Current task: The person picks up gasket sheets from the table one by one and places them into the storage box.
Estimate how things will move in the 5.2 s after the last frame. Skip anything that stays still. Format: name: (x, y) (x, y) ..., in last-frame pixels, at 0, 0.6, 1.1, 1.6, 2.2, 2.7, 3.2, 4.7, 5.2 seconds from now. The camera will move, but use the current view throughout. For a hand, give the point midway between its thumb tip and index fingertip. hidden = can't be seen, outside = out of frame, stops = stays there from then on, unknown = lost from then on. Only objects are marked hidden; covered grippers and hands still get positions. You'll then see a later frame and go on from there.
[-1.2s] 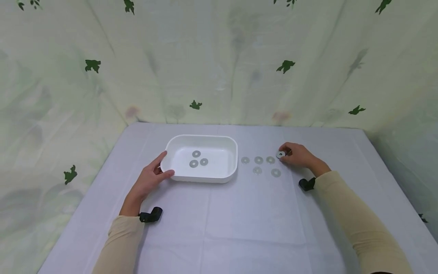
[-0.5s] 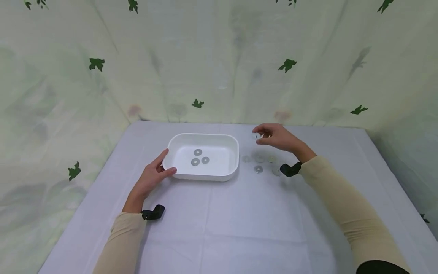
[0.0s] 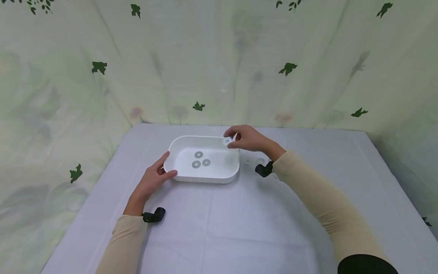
silver metal washer: (227, 141) (214, 141) (212, 142) (212, 142) (210, 141) (213, 154) stops
right hand: (220, 141) (206, 141) (204, 142) (204, 142) (202, 141) (220, 139) (257, 149) (266, 160) (264, 161)

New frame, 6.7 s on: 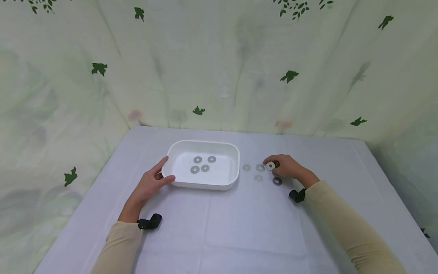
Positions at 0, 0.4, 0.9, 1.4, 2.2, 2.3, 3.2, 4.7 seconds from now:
silver metal washer: (270, 166) (271, 165) (269, 157) (249, 144) (226, 153) (226, 154) (223, 149) (222, 163)
right hand: (263, 167) (264, 167) (261, 158) (240, 147) (217, 155) (217, 155) (213, 149) (254, 165)

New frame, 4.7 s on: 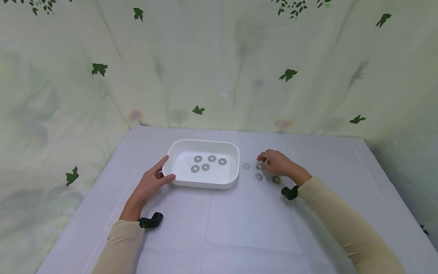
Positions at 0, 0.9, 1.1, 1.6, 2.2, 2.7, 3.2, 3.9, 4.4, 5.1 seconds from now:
silver metal washer: (259, 166) (259, 166) (260, 165) (260, 164) (260, 164) (259, 163) (259, 164) (254, 151) (236, 154) (218, 158)
right hand: (253, 164) (255, 167) (253, 167) (253, 165) (254, 165) (253, 165) (253, 166) (245, 152) (229, 155) (210, 159)

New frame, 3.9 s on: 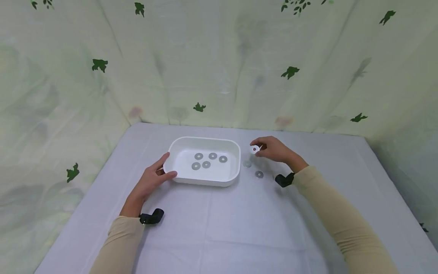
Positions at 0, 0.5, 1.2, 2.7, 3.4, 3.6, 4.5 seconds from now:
silver metal washer: (255, 149) (238, 151) (219, 155) (217, 159) (218, 171) stops
right hand: (246, 150) (230, 153) (211, 157) (209, 158) (223, 156) (230, 156) (267, 169)

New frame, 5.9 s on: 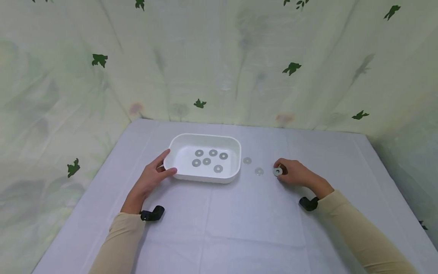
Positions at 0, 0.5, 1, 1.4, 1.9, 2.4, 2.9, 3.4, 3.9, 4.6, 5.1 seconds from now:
silver metal washer: (278, 171) (274, 166) (252, 147) (230, 144) (213, 147) (209, 151) (205, 160) stops
right hand: (270, 173) (266, 167) (244, 149) (221, 145) (205, 148) (201, 152) (198, 161) stops

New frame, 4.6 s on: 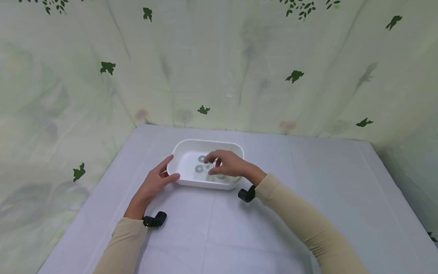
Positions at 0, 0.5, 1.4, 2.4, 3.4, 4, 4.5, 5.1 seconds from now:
silver metal washer: (208, 167) (208, 168) (209, 179) stops
silver metal washer: (250, 167) (250, 167) (250, 167) (250, 165) (250, 164) (250, 164) (250, 155) (230, 135)
right hand: (200, 168) (200, 169) (249, 158) (244, 165) (243, 166) (243, 166) (241, 157) (221, 138)

